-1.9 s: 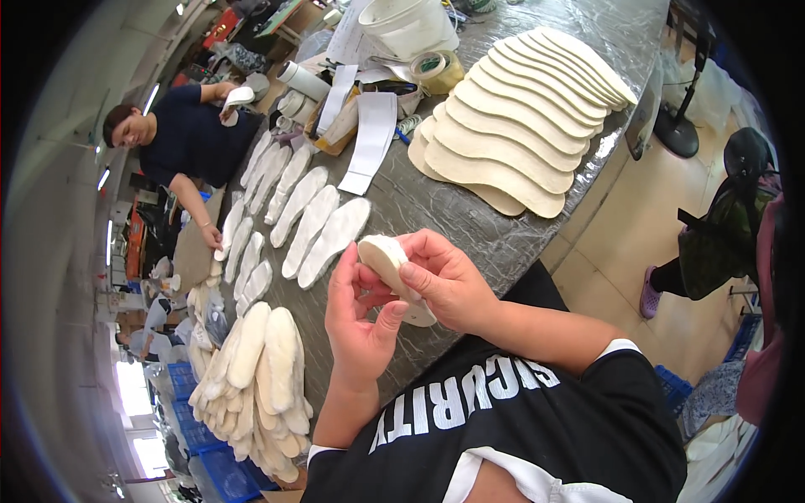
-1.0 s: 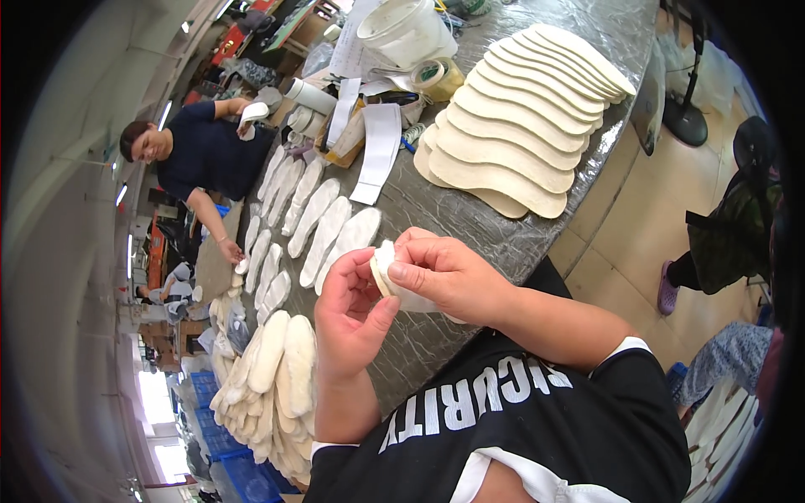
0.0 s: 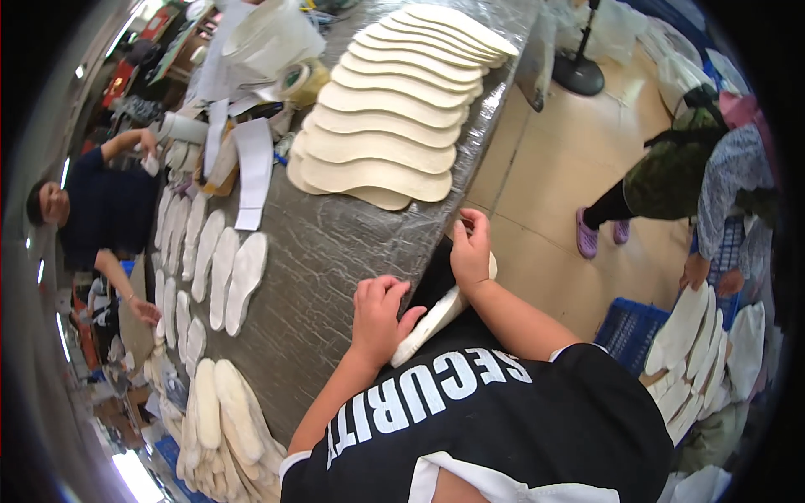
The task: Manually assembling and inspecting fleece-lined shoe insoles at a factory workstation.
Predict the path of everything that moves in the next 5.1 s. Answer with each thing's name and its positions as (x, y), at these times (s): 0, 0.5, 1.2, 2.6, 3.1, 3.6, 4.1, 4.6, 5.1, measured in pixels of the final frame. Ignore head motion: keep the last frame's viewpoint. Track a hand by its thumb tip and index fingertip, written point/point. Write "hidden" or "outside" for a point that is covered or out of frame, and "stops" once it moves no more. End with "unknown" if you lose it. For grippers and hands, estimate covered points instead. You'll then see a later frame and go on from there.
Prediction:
assembled fleece-lined insole: (438, 317) (473, 292) (408, 335) (335, 383) (327, 367) (325, 353) (340, 350) (326, 303) (319, 309)
left hand: (420, 315)/(406, 286) (433, 346)/(442, 322) (352, 321)/(339, 322) (311, 391)/(300, 396) (326, 371)/(307, 374) (335, 347)/(307, 342) (327, 311)/(312, 314) (250, 294)/(270, 280) (268, 285)/(270, 278)
right hand: (453, 223)/(459, 212) (506, 264)/(498, 254) (385, 342)/(338, 289) (346, 375)/(322, 381) (335, 363)/(316, 357) (308, 305)/(314, 318) (321, 284)/(311, 296) (288, 259)/(286, 274) (288, 253)/(278, 269)

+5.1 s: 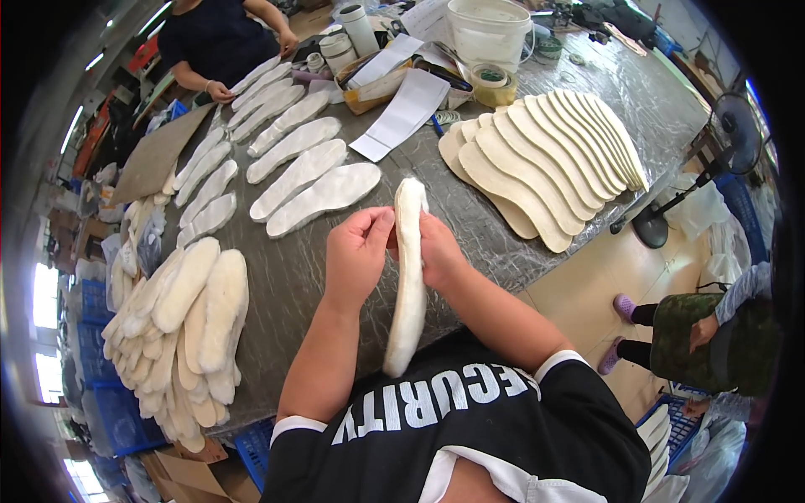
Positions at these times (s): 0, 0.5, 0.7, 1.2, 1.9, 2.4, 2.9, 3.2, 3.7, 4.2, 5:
assembled fleece-lined insole: (409, 274) (380, 316) (397, 321) (400, 328) (396, 335) (395, 336) (396, 337) (387, 331) (377, 329) (380, 325) (367, 335)
left hand: (393, 221)/(393, 216) (389, 314)/(402, 302) (408, 325)/(422, 315) (421, 348)/(431, 336) (427, 348)/(428, 338) (424, 346)/(423, 339) (420, 338)/(422, 329) (419, 342)/(426, 335) (425, 341)/(429, 327) (422, 340)/(422, 329) (415, 345)/(415, 343)
right hand: (408, 208)/(386, 213) (455, 273)/(431, 279) (436, 314)/(431, 327) (436, 323)/(433, 340) (434, 330)/(429, 347) (433, 331)/(427, 347) (432, 332)/(426, 346) (433, 333)/(431, 341) (432, 324)/(426, 333) (423, 320)/(410, 329) (420, 321)/(416, 334)

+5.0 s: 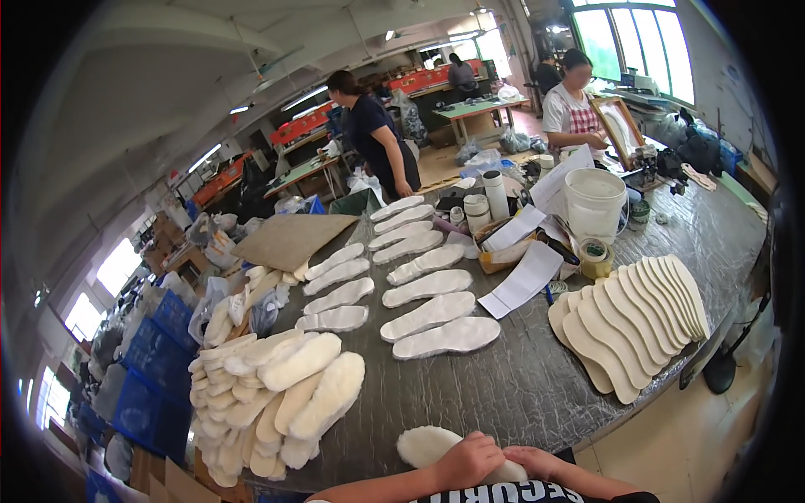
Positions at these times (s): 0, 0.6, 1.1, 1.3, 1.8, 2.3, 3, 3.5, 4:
assembled fleece-lined insole: (455, 454) (452, 464) (461, 455) (457, 463) (444, 482) (450, 471) (456, 469) (452, 466) (470, 470)
left hand: (496, 468)/(497, 466) (493, 474)/(493, 473) (499, 467)/(502, 464) (496, 474)/(495, 473) (488, 480)/(491, 473) (489, 458)/(492, 451) (500, 452)/(505, 441) (503, 446)/(506, 440) (493, 451)/(489, 429)
right hand: (502, 453)/(494, 463) (495, 465)/(483, 470) (505, 456)/(496, 466) (505, 460)/(496, 471) (492, 468)/(489, 480) (512, 480)/(516, 467) (514, 466)/(511, 452) (505, 464)/(507, 457) (521, 452)/(521, 447)

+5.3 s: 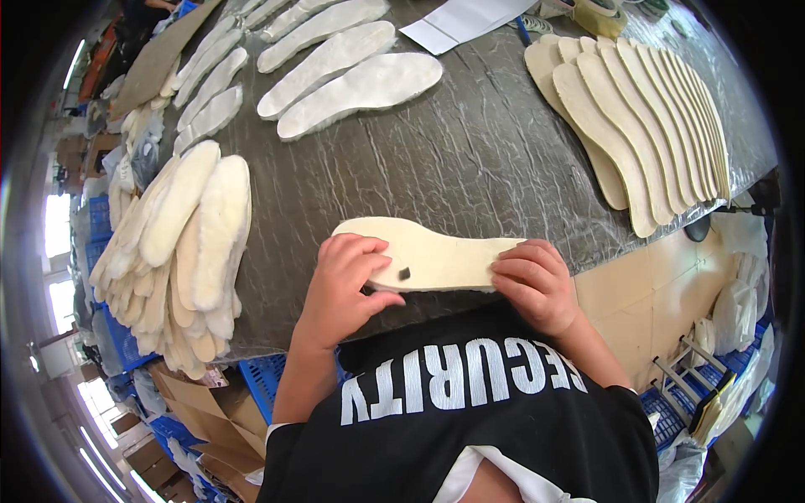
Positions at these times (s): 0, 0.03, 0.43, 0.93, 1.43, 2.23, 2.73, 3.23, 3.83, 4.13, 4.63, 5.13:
assembled fleece-lined insole: (430, 258) (431, 259) (427, 257) (418, 248) (392, 219) (178, 246) stops
white fleece insole liner: (360, 92) (360, 92) (360, 92) (360, 92) (360, 92) (360, 92) (370, 93) (348, 172) (347, 174) (350, 193) (349, 183) (431, 221)
cream felt insole base: (714, 126) (714, 126) (714, 126) (714, 126) (714, 126) (714, 126) (714, 126) (715, 134) hidden (533, 33) (204, 254) (286, 233)
left hand: (379, 281)/(381, 266) (385, 283)/(385, 268) (396, 301)/(390, 301) (310, 392)/(309, 388) (369, 274)/(356, 239) (314, 146)/(307, 135) (355, 126)/(353, 122) (348, 212)/(345, 215) (370, 221)/(364, 223) (462, 172)/(492, 110) (204, 287)/(234, 238) (297, 297)/(279, 242)
right hand: (501, 289)/(496, 276) (501, 290)/(496, 277) (495, 296)/(495, 284) (465, 310)/(448, 241) (454, 275)/(438, 250) (487, 268)/(481, 249) (514, 252)/(512, 239) (713, 198)/(718, 187) unknown

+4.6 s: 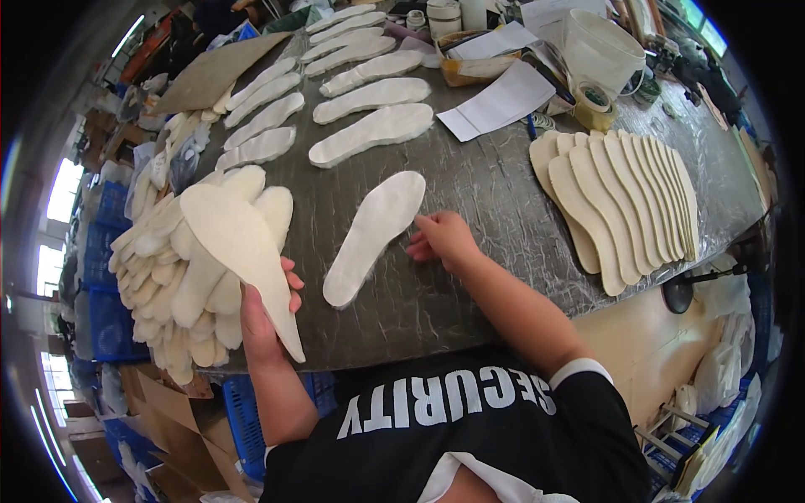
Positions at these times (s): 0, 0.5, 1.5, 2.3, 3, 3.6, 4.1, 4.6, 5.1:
white fleece insole liner: (374, 235) (438, 273) (461, 275) (446, 280) (460, 276) (443, 254) (445, 256) (439, 269) (417, 266)
cream felt insole base: (249, 258) (323, 260) (456, 271) (455, 274) (470, 268) (453, 255) (455, 258) (446, 275) (444, 275)
left hand: (244, 283)/(275, 254) (323, 313)/(310, 269) unknown
right hand: (414, 223)/(416, 227) (476, 296)/(467, 301) (505, 297)/(493, 270) (506, 297)/(494, 270) (480, 329)/(475, 249) (491, 332)/(484, 264) (488, 332)/(488, 265) (463, 322)/(443, 266) (426, 308)/(406, 261)

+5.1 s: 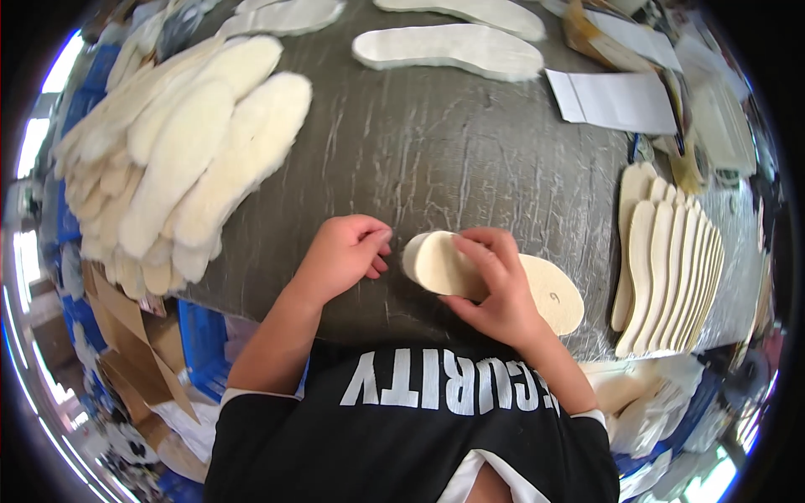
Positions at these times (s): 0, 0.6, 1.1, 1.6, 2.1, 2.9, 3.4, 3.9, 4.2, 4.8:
white fleece insole liner: (478, 277) (489, 270) (500, 268) (503, 268) (499, 265) (494, 271) (491, 285) (492, 307) (490, 321) (487, 258)
cream felt insole base: (493, 282) (503, 279) (509, 277) (510, 277) (503, 275) (500, 284) (502, 271) (502, 297) (500, 314) (485, 263)
left hand: (385, 229)/(389, 234) (419, 244)/(419, 251) (428, 242)/(433, 247) (423, 245)/(424, 248) (399, 249)/(398, 245) (438, 281)/(428, 240) (443, 281)/(422, 226) (464, 288)/(484, 282) (465, 291)/(481, 273) (443, 263)/(445, 192)
right hand: (448, 298)/(451, 241) (458, 302)/(465, 241) (460, 298)/(472, 237) (458, 292)/(472, 234) (476, 257)/(478, 236) (476, 278)/(487, 258) (484, 211)/(462, 225) (455, 231)/(431, 242) (447, 244)/(429, 263) (467, 282)/(493, 215)

